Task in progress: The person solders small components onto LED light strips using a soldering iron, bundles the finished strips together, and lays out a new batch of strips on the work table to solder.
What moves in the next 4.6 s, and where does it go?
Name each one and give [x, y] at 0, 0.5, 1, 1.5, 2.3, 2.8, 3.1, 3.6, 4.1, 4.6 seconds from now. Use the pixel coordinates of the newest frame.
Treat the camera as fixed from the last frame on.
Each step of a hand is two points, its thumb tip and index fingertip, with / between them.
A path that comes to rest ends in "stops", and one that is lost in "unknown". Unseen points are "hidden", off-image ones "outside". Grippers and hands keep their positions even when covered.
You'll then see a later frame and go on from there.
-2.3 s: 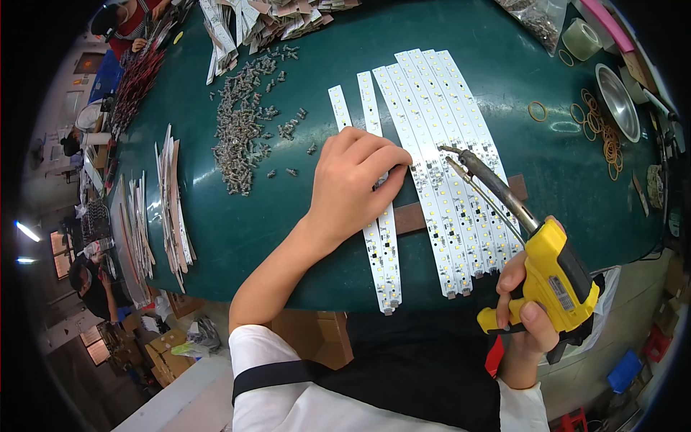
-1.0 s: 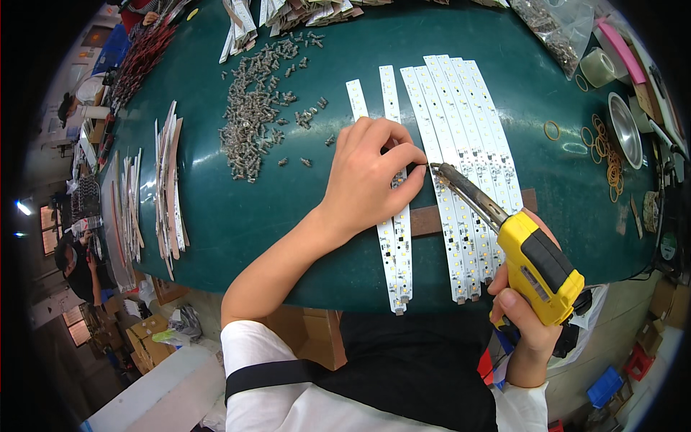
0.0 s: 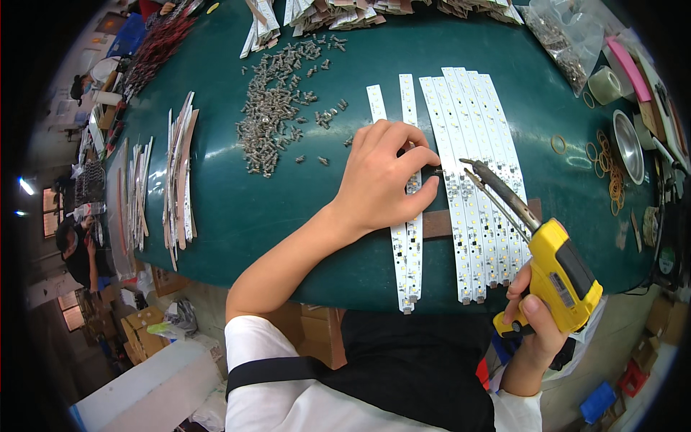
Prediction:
yellow soldering gun: [554, 262] [571, 269] [572, 272] [569, 273] [571, 264] [578, 284] [575, 280] [571, 280] [569, 278] [565, 276]
white LED strip: [451, 181] [451, 181] [451, 181] [451, 181] [451, 181] [444, 183] [432, 181] [431, 182] [427, 184] [425, 193]
small gray capacitor: hidden hidden hidden [319, 101] [329, 98] [448, 175] [447, 167] [451, 172] stops
left hand: [429, 175]/[431, 165] [304, 161]/[308, 151] [305, 120]/[303, 115] [308, 109]/[313, 104] [325, 104]/[316, 98] [441, 183]/[451, 176] [441, 174]/[445, 166] [446, 174]/[449, 168] [446, 175]/[451, 170] [444, 178]/[451, 174]
right hand: [529, 298]/[539, 242] [554, 299]/[560, 251] [550, 304]/[560, 255] [548, 303]/[565, 247] [549, 295]/[557, 247] [556, 308]/[576, 250] [554, 311]/[562, 259] [549, 309]/[569, 247] [546, 309]/[565, 247] [540, 309]/[556, 245]

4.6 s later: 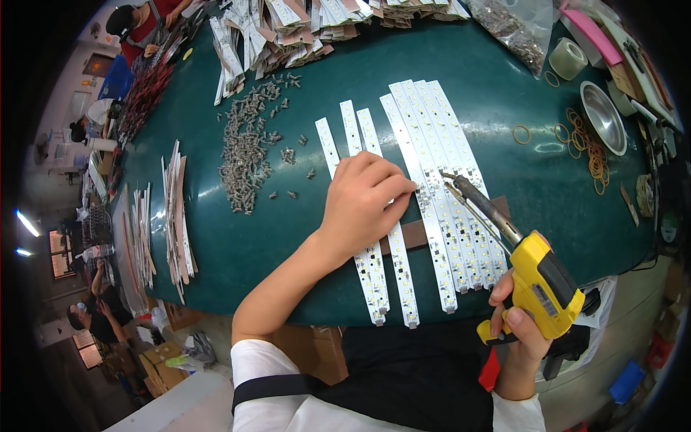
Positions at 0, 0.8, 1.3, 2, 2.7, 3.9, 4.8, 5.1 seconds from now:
yellow soldering gun: [539, 272] [512, 253] [519, 257] [575, 233] [574, 230] hidden [599, 209] [597, 207]
small gray capacitor: hidden hidden hidden hidden hidden hidden [315, 167] [361, 160]
left hand: [404, 193]/[408, 189] [401, 191]/[403, 184] [401, 191]/[401, 184] [267, 140]/[268, 133] [298, 137]/[293, 135] [222, 143]/[218, 144] [312, 166]/[311, 152] [355, 166]/[357, 153]
right hand: [511, 310]/[529, 240] [488, 297]/[506, 226] [492, 298]/[511, 229] [573, 259]/[563, 222] [572, 259]/[563, 218] [515, 177]/[478, 143] [601, 238]/[590, 195] [599, 240]/[585, 190]

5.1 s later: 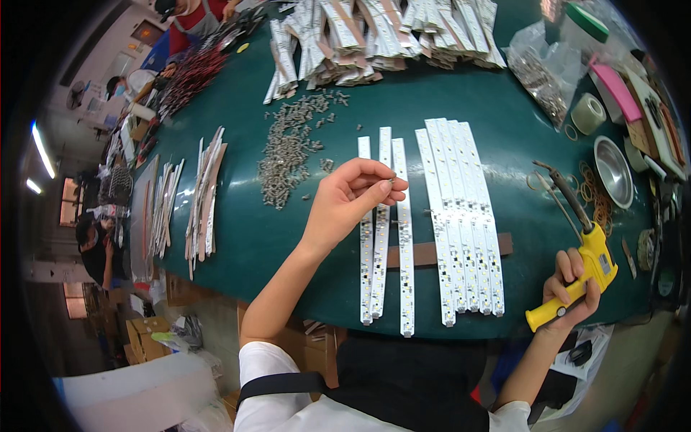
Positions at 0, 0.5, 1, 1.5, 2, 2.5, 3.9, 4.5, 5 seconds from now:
yellow soldering gun: [594, 253] [593, 255] [593, 255] [593, 255] [527, 260] [527, 261] [592, 264] [588, 266] [585, 267]
white LED strip: [438, 220] [441, 221] [427, 225] stops
small gray capacitor: [393, 180] [445, 198] [442, 199] [442, 200] [438, 197] [439, 198] [438, 201] hidden hidden
left hand: [386, 184]/[390, 174] [436, 198]/[439, 193] [431, 201]/[435, 195] [432, 202]/[436, 196] [430, 204]/[432, 191] [432, 204]/[432, 196] [422, 193]/[421, 183] [322, 146]/[316, 146] [426, 178]/[420, 170]
right hand: [592, 283]/[586, 237] [590, 283]/[583, 235] [591, 285]/[584, 234] [592, 283]/[583, 232] [508, 292]/[520, 237] [505, 295]/[522, 237] [587, 284]/[580, 254] [584, 290]/[581, 255] [580, 291]/[574, 257]

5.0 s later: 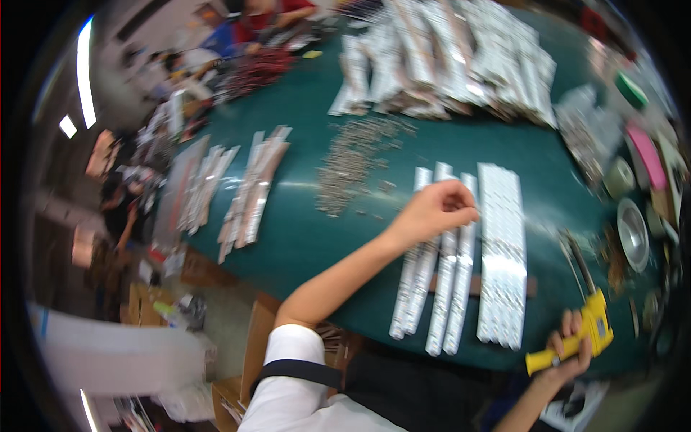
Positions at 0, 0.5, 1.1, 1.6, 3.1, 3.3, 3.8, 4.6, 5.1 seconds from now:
yellow soldering gun: [594, 318] [591, 320] [593, 322] [592, 324] [553, 302] [552, 302] [596, 315] stops
small gray capacitor: [476, 211] [487, 238] stops
left hand: [475, 217]/[470, 209] [479, 241]/[482, 234] [484, 240]/[488, 234] [479, 238]/[484, 235] [481, 241]/[484, 234] [482, 242]/[485, 235] [483, 238]/[484, 227] [379, 148]/[379, 145] [385, 148]/[385, 143]
right hand: [586, 338]/[586, 308] [585, 339]/[587, 298] [581, 347]/[590, 293] [581, 348]/[588, 292] [532, 326]/[550, 280] [532, 328]/[549, 281] [591, 334]/[588, 302] [586, 335]/[586, 305] [584, 335]/[584, 304]

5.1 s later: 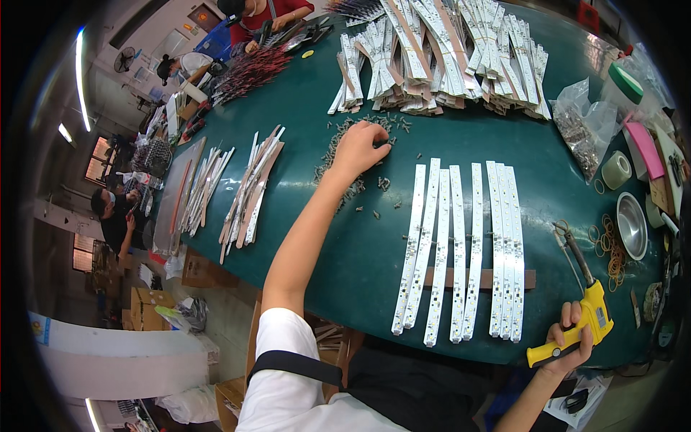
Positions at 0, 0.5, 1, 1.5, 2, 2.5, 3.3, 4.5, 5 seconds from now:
yellow soldering gun: [594, 309] [593, 310] [592, 310] [592, 310] [592, 311] [561, 301] [562, 295] [592, 311] [593, 312]
small gray capacitor: hidden [425, 156] [501, 231] [500, 234] [500, 236] [500, 234] [499, 234] [498, 237] hidden
small gray capacitor: hidden hidden hidden hidden hidden hidden hidden [483, 188] [509, 232]
left hand: [382, 146]/[382, 140] [420, 155]/[421, 149] [496, 233]/[496, 226] unknown
right hand: [586, 327]/[584, 296] [584, 329]/[583, 295] [583, 330]/[585, 292] [583, 331]/[584, 291] [586, 332]/[585, 289] [540, 324]/[559, 276] [541, 322]/[558, 273] [584, 330]/[585, 294] [586, 332]/[585, 293]

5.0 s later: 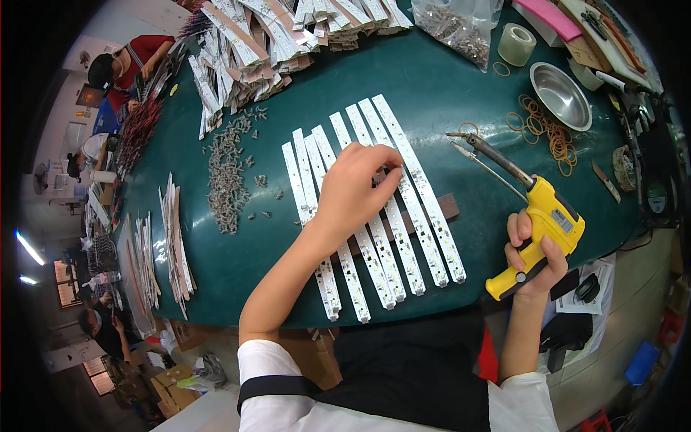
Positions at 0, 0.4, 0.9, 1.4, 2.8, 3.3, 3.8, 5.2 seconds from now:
yellow soldering gun: [551, 212] [551, 213] [551, 214] [551, 214] [521, 213] [571, 223] [508, 220] [503, 251]
white LED strip: [303, 221] [303, 221] [303, 221] [303, 221] [303, 221] [303, 221] [307, 225] [353, 191]
white LED strip: [314, 213] [314, 213] [314, 213] [314, 213] [314, 213] [314, 213] [314, 213] [363, 187]
white LED strip: [336, 221] [336, 221] [336, 221] [336, 221] [336, 221] [336, 221] [336, 221] [381, 194]
white LED strip: [355, 211] [355, 211] [355, 211] [355, 211] [355, 211] [355, 211] [355, 211] [394, 186]
small gray capacitor: [402, 166] [409, 173] [412, 170] [416, 172] [411, 169] [410, 173] [410, 173] hidden
left hand: [396, 174]/[397, 166] [401, 175]/[403, 171] [404, 172]/[407, 165] [407, 173]/[410, 169] [404, 175]/[404, 167] [338, 187]/[333, 162] [338, 281]/[308, 248] [417, 263]/[358, 208]
right hand: [550, 239]/[531, 193] [549, 240]/[530, 194] [549, 240]/[528, 195] [550, 240]/[529, 193] [506, 252]/[511, 192] [568, 250]/[554, 208] [508, 257]/[484, 207] [493, 292]/[487, 227]

